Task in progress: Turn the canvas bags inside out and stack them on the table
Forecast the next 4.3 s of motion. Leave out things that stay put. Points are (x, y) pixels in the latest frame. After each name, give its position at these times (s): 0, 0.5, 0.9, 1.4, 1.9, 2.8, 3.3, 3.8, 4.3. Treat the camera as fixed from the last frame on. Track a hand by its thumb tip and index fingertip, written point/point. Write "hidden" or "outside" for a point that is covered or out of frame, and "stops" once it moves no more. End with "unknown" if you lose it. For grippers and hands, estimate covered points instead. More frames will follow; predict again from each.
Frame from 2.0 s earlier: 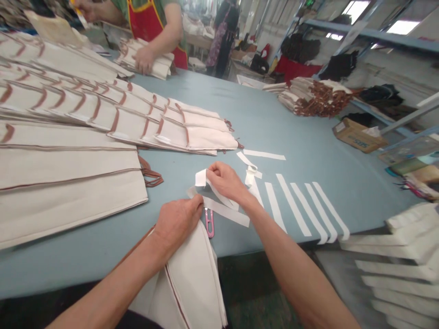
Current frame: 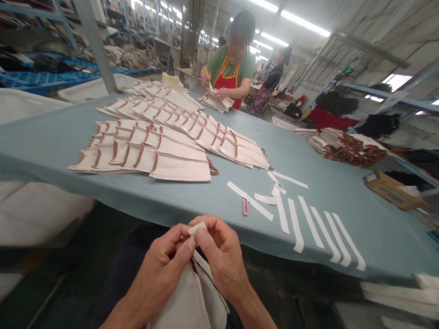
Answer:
cream canvas bag with brown trim: (192, 300) (147, 325) outside (175, 320) (180, 322) (178, 311) (180, 314) (181, 309) (181, 306)
white fabric strip: (198, 229) (165, 272) (155, 282) (192, 295) (204, 284) (199, 279) (203, 281) (204, 278) (204, 275)
left hand: (195, 236)/(192, 254) (136, 254)/(136, 293) (134, 291)/(121, 321) (184, 260)/(177, 290) (192, 262)/(181, 290) (187, 258)/(180, 281) (189, 268)/(181, 286) unknown
right hand: (197, 227)/(193, 232) (166, 269)/(166, 281) (154, 282)/(157, 293) (191, 285)/(189, 300) (196, 269)/(193, 284) (195, 264)/(189, 279) (198, 264)/(192, 278) (199, 260)/(193, 272) (200, 258)/(194, 270)

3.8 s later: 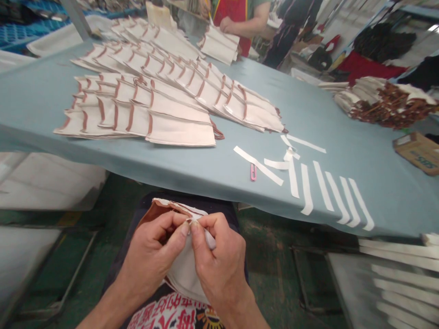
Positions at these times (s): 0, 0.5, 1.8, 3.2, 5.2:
cream canvas bag with brown trim: (184, 263) (184, 260) (182, 270) (141, 319) (137, 312)
white fabric strip: (206, 238) (206, 235) (199, 238) (183, 299) (185, 307)
right hand: (201, 221)/(195, 231) (202, 219)/(197, 230) (189, 231)/(193, 244) (178, 252)/(192, 261) (186, 263)/(174, 275)

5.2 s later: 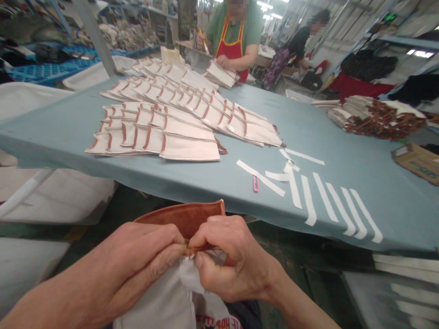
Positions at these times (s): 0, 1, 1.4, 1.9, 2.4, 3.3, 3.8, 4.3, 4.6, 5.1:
cream canvas bag with brown trim: (168, 292) (174, 300) (198, 312) (206, 276) (192, 272) (213, 279) (216, 276) (201, 278) (188, 269) (190, 265)
white fabric strip: (204, 292) (209, 299) (228, 318) (190, 291) (163, 272) (188, 279) (187, 266) (170, 277) (160, 281) (181, 282)
left hand: (169, 247)/(175, 262) (191, 254)/(174, 278) (205, 270)/(171, 298) unknown
right hand: (204, 257)/(194, 266) (189, 253)/(198, 269) (208, 284)/(214, 298) (224, 245)/(233, 243) (213, 258)/(235, 248) (209, 237)/(224, 247) (213, 231)/(225, 242) (206, 234)/(208, 237) (208, 227)/(205, 237) (203, 237)/(199, 248)

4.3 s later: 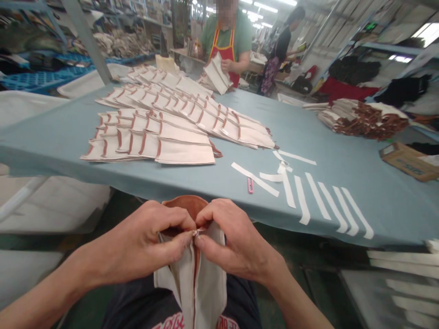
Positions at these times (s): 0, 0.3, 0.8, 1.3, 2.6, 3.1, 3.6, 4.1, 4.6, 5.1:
cream canvas bag with brown trim: (193, 277) (181, 269) (183, 265) (191, 262) (203, 268) (201, 265) (201, 271) (200, 267) (201, 270) (196, 276)
white fabric strip: (163, 278) (153, 281) (174, 282) (191, 281) (196, 288) (200, 295) (197, 296) (198, 294) (193, 297) (184, 294)
left hand: (187, 232)/(185, 250) (183, 228)/(179, 249) (184, 236)/(182, 259) (189, 240)/(190, 258) (201, 248)/(187, 272) (194, 247)/(187, 271) (197, 251)/(189, 271) (194, 241)/(196, 259) (202, 245)/(203, 259) (201, 243)/(196, 258)
right hand: (199, 234)/(200, 237) (200, 228)/(197, 237) (196, 238)/(192, 249) (209, 237)/(204, 248) (203, 248)/(211, 257) (215, 243)/(212, 257) (212, 249)/(214, 260) (207, 243)/(212, 250) (208, 244)/(214, 250) (199, 241)/(204, 241)

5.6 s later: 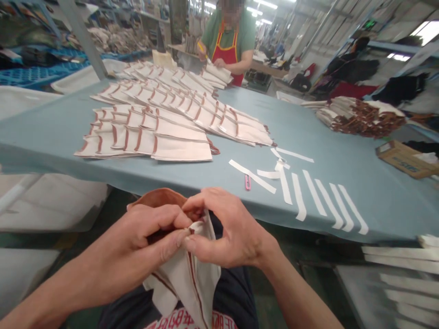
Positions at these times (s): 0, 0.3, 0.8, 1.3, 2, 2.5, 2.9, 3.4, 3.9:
cream canvas bag with brown trim: (187, 279) (188, 284) (177, 282) (177, 280) (190, 290) (191, 285) (182, 282) (189, 288) (199, 275)
white fabric strip: (162, 298) (149, 296) (129, 294) hidden hidden (156, 287) (141, 288) (146, 281) (160, 267)
left hand: (189, 231)/(179, 253) (174, 231)/(173, 252) (171, 231)/(168, 249) (153, 237)/(179, 238) (164, 241)/(184, 244) (170, 237)/(179, 253) (173, 235)/(165, 253) (188, 236)/(175, 249) (212, 225)/(184, 240)
right hand: (186, 238)/(187, 225) (190, 236)/(200, 244) (189, 239)/(200, 240) (177, 245)/(185, 243) (198, 242)/(195, 251) (188, 254)/(197, 250) (195, 247)/(197, 252) (198, 241)/(201, 247) (204, 232)/(211, 239)

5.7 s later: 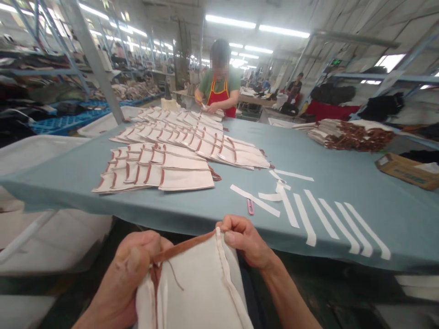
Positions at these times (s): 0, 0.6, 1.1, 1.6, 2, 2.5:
cream canvas bag with brown trim: (192, 288) (239, 279) (232, 288) (222, 293) (213, 298) (203, 299)
left hand: (146, 244)/(157, 272) (228, 264)/(214, 264) (221, 255)/(215, 268) (212, 247)/(198, 277) (204, 254)/(188, 280) (198, 256)/(186, 288)
right hand: (225, 236)/(228, 240) (227, 254)/(233, 253) (223, 251)/(229, 251) (218, 255)/(227, 255) (204, 268)/(215, 262) (198, 269)/(211, 269)

